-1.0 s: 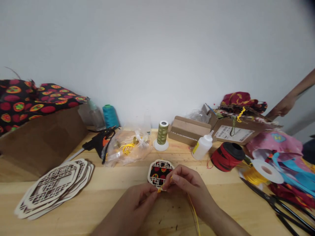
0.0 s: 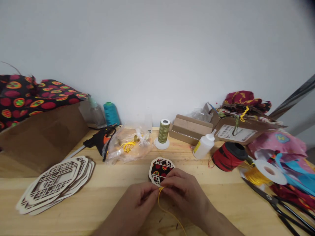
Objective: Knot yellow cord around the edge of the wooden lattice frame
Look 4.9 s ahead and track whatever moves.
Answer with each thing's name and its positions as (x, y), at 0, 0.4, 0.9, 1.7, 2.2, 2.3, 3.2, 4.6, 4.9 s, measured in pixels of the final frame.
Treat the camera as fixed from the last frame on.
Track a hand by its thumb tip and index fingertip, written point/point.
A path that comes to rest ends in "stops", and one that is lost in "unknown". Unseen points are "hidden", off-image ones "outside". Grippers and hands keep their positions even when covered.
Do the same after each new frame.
yellow cord: (160, 189) (162, 188) (164, 180) (166, 181) (162, 191) (161, 193) (159, 188) stops
left hand: (161, 190)/(168, 198) (161, 191)/(167, 205) (160, 187)/(159, 191) (161, 185)/(167, 180) (157, 190)/(166, 187) (157, 189)/(164, 189) (159, 188)/(167, 195) (160, 189)/(165, 194) (159, 187)/(164, 184)
right hand: (165, 188)/(158, 186) (165, 185)/(163, 188) (171, 175)/(168, 175) (173, 171)/(172, 173) (163, 203)/(159, 184) (162, 198)/(157, 184) (163, 184)/(157, 186) (165, 181)/(161, 184) (165, 181)/(161, 184)

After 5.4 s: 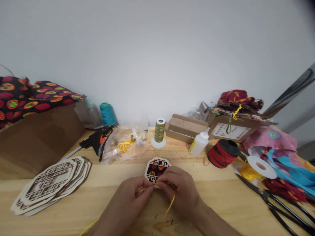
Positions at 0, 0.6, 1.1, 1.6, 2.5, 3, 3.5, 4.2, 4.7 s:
left hand: (154, 185)/(159, 190) (154, 187)/(154, 196) (154, 186)/(156, 195) (154, 183)/(161, 185) (154, 184)/(160, 186) (154, 185)/(162, 183) (155, 185)/(161, 188) (155, 184)/(160, 193) (155, 187)/(164, 191)
right hand: (159, 182)/(156, 185) (160, 181)/(156, 184) (162, 178)/(158, 182) (163, 179)/(159, 181) (156, 184)/(154, 186) (155, 190)/(160, 203) (158, 188)/(156, 197) (170, 171)/(163, 172) (155, 199)/(149, 191)

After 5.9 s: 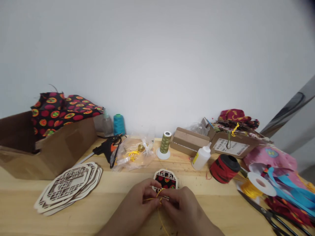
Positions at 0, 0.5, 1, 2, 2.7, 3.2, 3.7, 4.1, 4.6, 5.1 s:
small wooden lattice frame with patterned fabric: (166, 183) (165, 186) (164, 185) (166, 183) (165, 178) (166, 176) (165, 176) (165, 176) (164, 177) (166, 180)
yellow cord: (160, 199) (161, 206) (163, 209) (161, 200) (162, 187) (167, 180) (168, 178) (170, 178) (170, 179) (166, 190)
left hand: (161, 201)/(163, 189) (156, 202)/(160, 195) (158, 211)/(163, 204) (162, 195)/(157, 214) (163, 186)/(163, 197) (163, 186)/(166, 185) (162, 185)/(166, 186) (160, 185)/(164, 191) (159, 187)/(163, 188) (164, 191)/(171, 196)

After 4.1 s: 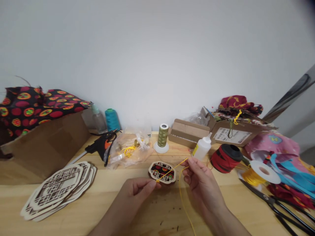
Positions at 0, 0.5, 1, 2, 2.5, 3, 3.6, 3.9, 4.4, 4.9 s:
yellow cord: (167, 174) (168, 174) (163, 186) (162, 188) (162, 185) (163, 185) (162, 184) (161, 185) (160, 188) (161, 186)
left hand: (157, 182)/(162, 187) (156, 184)/(161, 184) (161, 189)/(169, 192) (161, 189)/(163, 207) (158, 186)/(164, 188) (162, 188)/(164, 187) (162, 187)/(167, 183) (160, 188)/(166, 187) (159, 187)/(165, 183) (159, 188)/(164, 186)
right hand: (189, 160)/(187, 163) (187, 162)/(183, 162) (161, 184)/(156, 188) (165, 181)/(163, 191) (165, 182)/(161, 187) (164, 182)/(161, 186) (162, 180)/(161, 184) (161, 180)/(161, 185) (164, 180)/(162, 186) (166, 179)/(163, 184)

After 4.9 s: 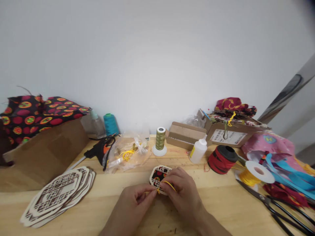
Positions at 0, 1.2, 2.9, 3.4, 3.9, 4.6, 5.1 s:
yellow cord: (159, 189) (157, 191) (155, 190) (156, 200) (158, 203) (158, 199) (159, 190)
left hand: (157, 191)/(162, 188) (158, 191)/(165, 195) (154, 193)/(158, 189) (154, 194)/(155, 191) (153, 200)/(157, 194) (155, 198)/(162, 202) (154, 194)/(164, 196)
right hand: (163, 181)/(161, 187) (159, 202)/(151, 194) (159, 194)/(156, 205) (183, 217)/(186, 214) unknown

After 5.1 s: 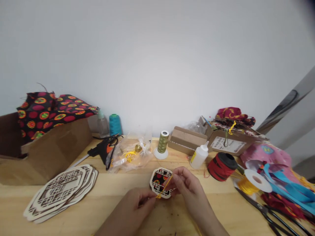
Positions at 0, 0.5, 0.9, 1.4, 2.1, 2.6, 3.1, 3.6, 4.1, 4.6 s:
small wooden lattice frame with patterned fabric: (162, 182) (163, 181) (163, 180) (162, 175) (164, 181) (164, 181) (165, 183) stops
yellow cord: (162, 192) (161, 189) (163, 188) (163, 181) (167, 182) (168, 180) (167, 183) (160, 192) stops
left hand: (158, 196)/(167, 198) (159, 192)/(166, 195) (160, 191)/(168, 194) (157, 187)/(160, 188) (161, 188)/(166, 185) (162, 188)/(162, 186) (162, 192)/(162, 193) (160, 193)/(163, 190) (158, 195)/(160, 197) (159, 196)/(161, 198)
right hand: (173, 173)/(172, 179) (174, 170)/(174, 176) (177, 168)/(176, 174) (179, 167)/(178, 172) (180, 167)/(180, 172) (183, 165)/(181, 171) (179, 169)/(175, 168) (162, 194)/(158, 193) (164, 195)/(161, 199) (163, 194)/(161, 198)

